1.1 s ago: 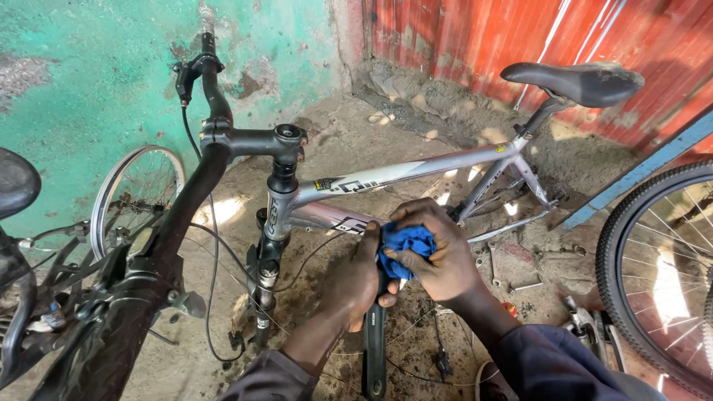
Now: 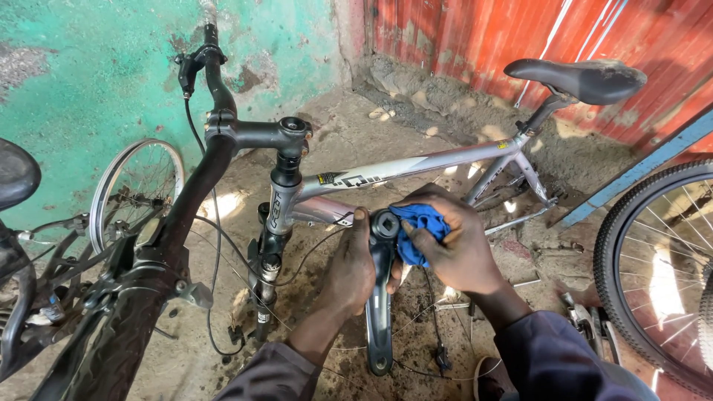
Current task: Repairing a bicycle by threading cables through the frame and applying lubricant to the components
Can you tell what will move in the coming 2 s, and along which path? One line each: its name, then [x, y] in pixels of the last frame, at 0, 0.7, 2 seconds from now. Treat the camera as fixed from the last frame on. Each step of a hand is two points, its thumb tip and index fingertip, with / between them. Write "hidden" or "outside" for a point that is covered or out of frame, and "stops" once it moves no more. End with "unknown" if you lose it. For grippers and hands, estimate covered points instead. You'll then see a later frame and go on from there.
black bicycle crank arm: [380, 292] [375, 286] [372, 264]
blue cleaning rag: [420, 232] [399, 244] [387, 274]
left hand: [356, 208]/[404, 244] [341, 205]/[385, 232] [331, 179]/[374, 209]
right hand: [405, 224]/[396, 212] [393, 246]/[383, 240] [383, 281]/[364, 258]

